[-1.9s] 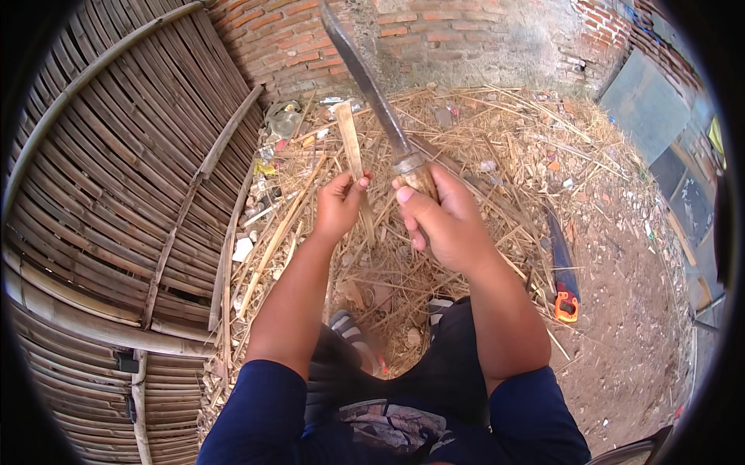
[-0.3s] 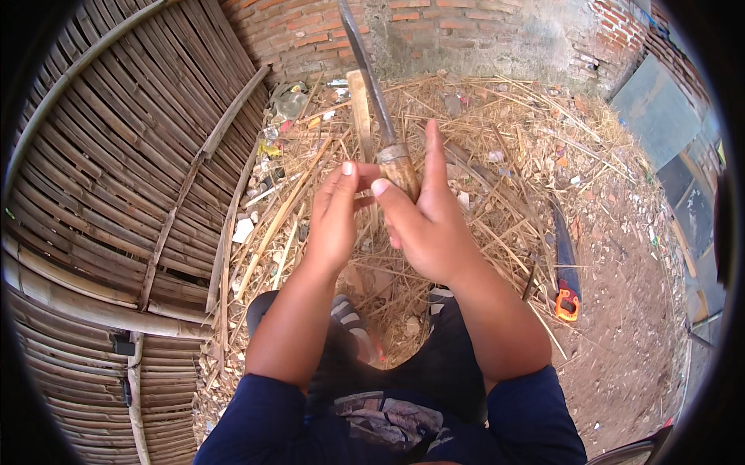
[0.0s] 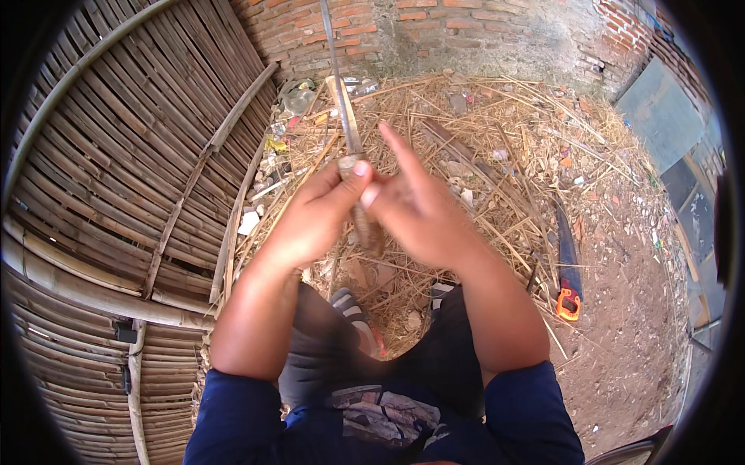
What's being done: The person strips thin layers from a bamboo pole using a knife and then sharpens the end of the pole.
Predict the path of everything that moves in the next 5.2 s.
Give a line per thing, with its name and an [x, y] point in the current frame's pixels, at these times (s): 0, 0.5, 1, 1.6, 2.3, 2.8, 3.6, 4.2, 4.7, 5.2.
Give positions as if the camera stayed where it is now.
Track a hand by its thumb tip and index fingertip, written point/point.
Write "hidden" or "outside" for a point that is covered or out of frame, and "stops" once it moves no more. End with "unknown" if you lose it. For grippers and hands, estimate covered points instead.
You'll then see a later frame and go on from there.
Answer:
long knife with wooden handle: [348, 126] [303, 160] [288, 157] [259, 158] [196, 151] [204, 140] [270, 152] [258, 170] [263, 180] [273, 190]
hammer with dark handle: [533, 274] [533, 274] [533, 274] [535, 286] [535, 290] [540, 286] [532, 118] [360, 103] [318, 96] [361, 116]
long pale bamboo strip: [348, 137] [354, 157] [348, 162] [353, 165] [325, 167] [320, 161] [318, 187] [302, 201] [307, 207] [319, 218]
left hand: [367, 162]/[380, 184] [283, 196]/[314, 213] [264, 197]/[292, 215] [236, 185]/[267, 202] [190, 194]/[208, 200] [194, 196]/[217, 201] [248, 185]/[275, 209] [243, 202]/[265, 224] [244, 206]/[269, 233] [254, 214]/[277, 238]
right hand: [378, 186]/[406, 127] [344, 160]/[350, 153] [337, 161]/[345, 156] [456, 124]/[468, 108] [501, 314]/[514, 305] [531, 303]/[541, 305] [572, 191]/[569, 176] [448, 124]/[467, 108] [418, 121]/[435, 99] [432, 137]/[449, 117]

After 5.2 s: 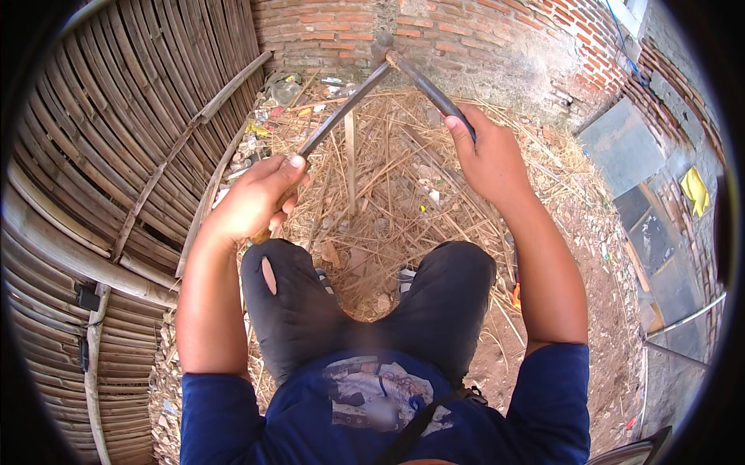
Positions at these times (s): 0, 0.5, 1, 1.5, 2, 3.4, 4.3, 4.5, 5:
long knife with wooden handle: [315, 138] [319, 138] [314, 134] [312, 134] [301, 135] [294, 133] [298, 138] [299, 142] [291, 142]
hammer with dark handle: [428, 90] [441, 82] [463, 61] [456, 61] [474, 37] [401, 83] [430, 55] [395, 99] [468, 30]
long pale bamboo strip: [352, 166] [352, 163] [348, 163] [345, 164] [339, 164] [332, 161] [335, 164] [338, 164] [329, 164]
left hand: [299, 153]/[304, 184] [299, 153]/[308, 186] [290, 151]/[299, 184] [290, 151]/[298, 184] [279, 153]/[289, 183] [275, 155]/[283, 185] stops
right hand: [451, 117]/[456, 110] [462, 119]/[467, 110] [479, 106]/[481, 93] [471, 108]/[475, 90] [479, 87]/[481, 68] [430, 118]/[433, 106] [460, 113]/[459, 85] [433, 127]/[437, 104] [472, 96]/[466, 70]

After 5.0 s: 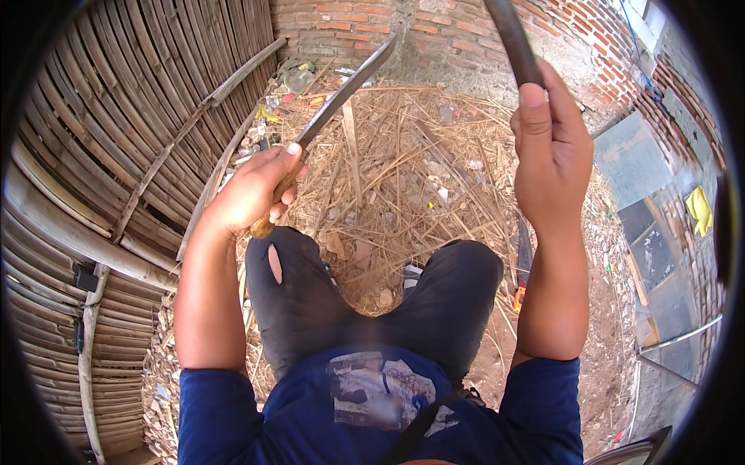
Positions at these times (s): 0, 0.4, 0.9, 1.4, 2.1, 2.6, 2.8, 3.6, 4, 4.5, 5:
long knife with wooden handle: [314, 126] [312, 125] [316, 128] [317, 143] [317, 152] [309, 153] [313, 155] [331, 150] [345, 138] [352, 138] [352, 138]
hammer with dark handle: [510, 29] [422, 75] [411, 99] [400, 119] [405, 116] [426, 78] [387, 128] [382, 143] [410, 130] [432, 127] [424, 141]
long pale bamboo strip: [353, 151] [351, 148] [352, 153] [351, 149] [347, 147] [341, 148] [340, 148] [357, 144] [375, 135] stops
left hand: [297, 141]/[303, 173] [294, 144]/[300, 174] [297, 147]/[303, 178] [307, 157]/[307, 186] [301, 168]/[302, 194] [296, 171]/[298, 196] [298, 173]/[299, 198] [317, 167]/[315, 191] [332, 146]/[326, 173] [344, 161]/[315, 169] [338, 168]/[308, 163]
right hand: [510, 95]/[503, 68] [464, 111]/[460, 92] [442, 139]/[445, 119] [433, 151]/[437, 130] [425, 147]/[429, 130] [430, 132]/[434, 111] [400, 163]/[405, 146] [397, 174]/[400, 159] [426, 154]/[429, 142] [441, 156]/[441, 145] [437, 164]/[440, 155]

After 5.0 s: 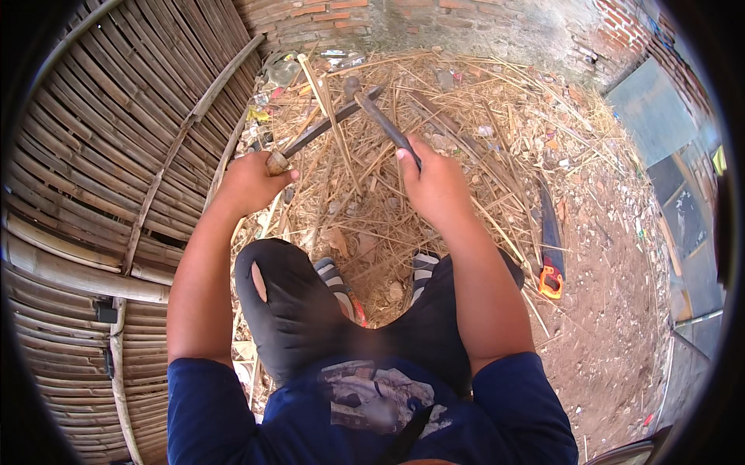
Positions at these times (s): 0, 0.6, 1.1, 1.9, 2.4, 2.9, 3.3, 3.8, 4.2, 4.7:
hammer with dark handle: [385, 124] [397, 113] [389, 125] [380, 126] [383, 96] [382, 96] [363, 135] [360, 125] [380, 104] [379, 100]
right hand: [404, 151]/[411, 137] [415, 142]/[422, 123] [409, 156]/[412, 141] [399, 150]/[400, 123] [398, 147]/[396, 114] [398, 144]/[397, 112] [381, 161]/[375, 137] [380, 160]/[375, 135] [396, 147]/[393, 117] [397, 149]/[392, 118]

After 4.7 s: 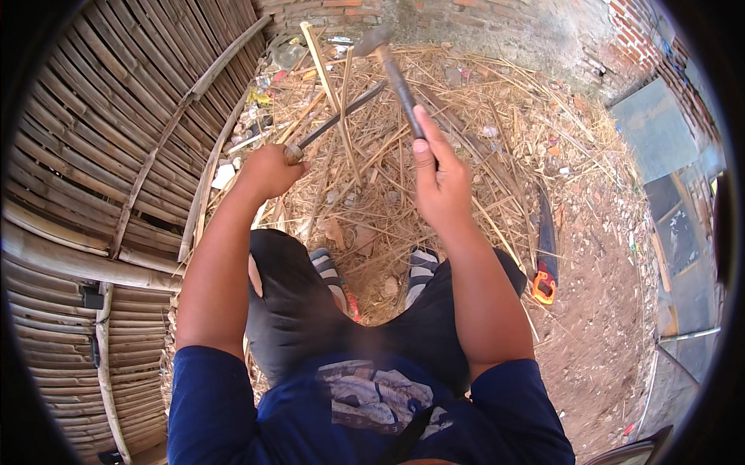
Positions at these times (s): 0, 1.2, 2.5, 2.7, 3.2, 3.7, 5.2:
long knife with wooden handle: [320, 130] [314, 134] [315, 140] [319, 137] [319, 137] [316, 137] [342, 126]
hammer with dark handle: [403, 91] [410, 112] [400, 94] [392, 120] [415, 90] [363, 131] [453, 77]
long pale bamboo strip: [342, 121] [334, 122] [333, 126] [337, 124] [336, 124] [332, 126] [361, 102]
left hand: [305, 168]/[283, 165] [303, 171]/[278, 173] [305, 174]/[281, 176] [306, 172]/[283, 168] [307, 171]/[285, 167] [305, 171]/[284, 169] [332, 157]/[312, 155]
right hand: [416, 145]/[416, 111] [423, 145]/[421, 123] [412, 144]/[414, 112] [406, 149]/[404, 123] [424, 140]/[426, 110] [385, 166]/[377, 138] [436, 96]/[429, 94]

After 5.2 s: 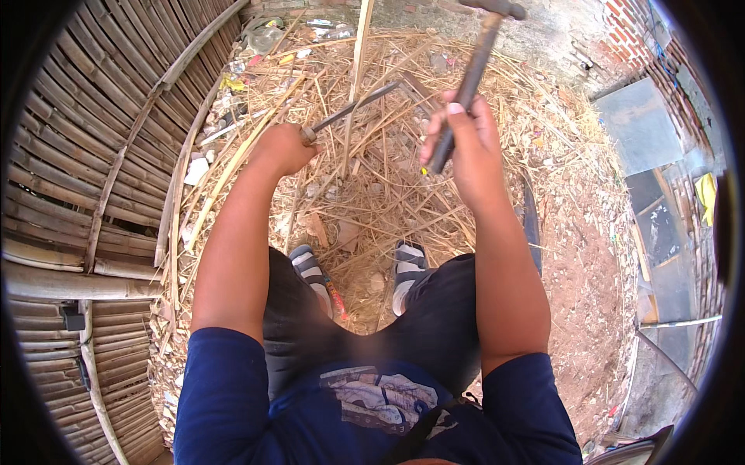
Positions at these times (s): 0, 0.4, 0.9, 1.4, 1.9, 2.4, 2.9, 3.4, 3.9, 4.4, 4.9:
long knife with wooden handle: [332, 119] [319, 120] [302, 121] [304, 124] [305, 126] [305, 128] [304, 131] [300, 134] [303, 135] [310, 134] [316, 137]
hammer with dark handle: [471, 79] [450, 58] [386, 75] [374, 92] [359, 100] [363, 106] [350, 116] [349, 124] [349, 126] [387, 98] [390, 88]
long pale bamboo strip: [354, 93] [339, 95] [319, 98] [321, 101] [324, 106] [320, 108] [317, 111] [313, 114] [317, 116] [322, 115] [328, 113]
left hand: [320, 153]/[297, 151] [306, 153]/[285, 153] [289, 156]/[272, 154] [291, 159]/[276, 155] [292, 158]/[277, 156] [289, 163]/[275, 159] [287, 165]/[277, 161] [284, 167]/[272, 161] [287, 169]/[278, 163] [293, 168]/[283, 165] [300, 169]/[289, 164]
right hand: [452, 99]/[440, 94] [447, 99]/[446, 72] [395, 113]/[394, 79] [383, 128]/[382, 95] [371, 132]/[366, 97] [372, 134]/[369, 102] [361, 141]/[358, 110] [357, 148]/[355, 120] [361, 147]/[372, 150] [371, 131]/[381, 130] [381, 120]/[389, 123]

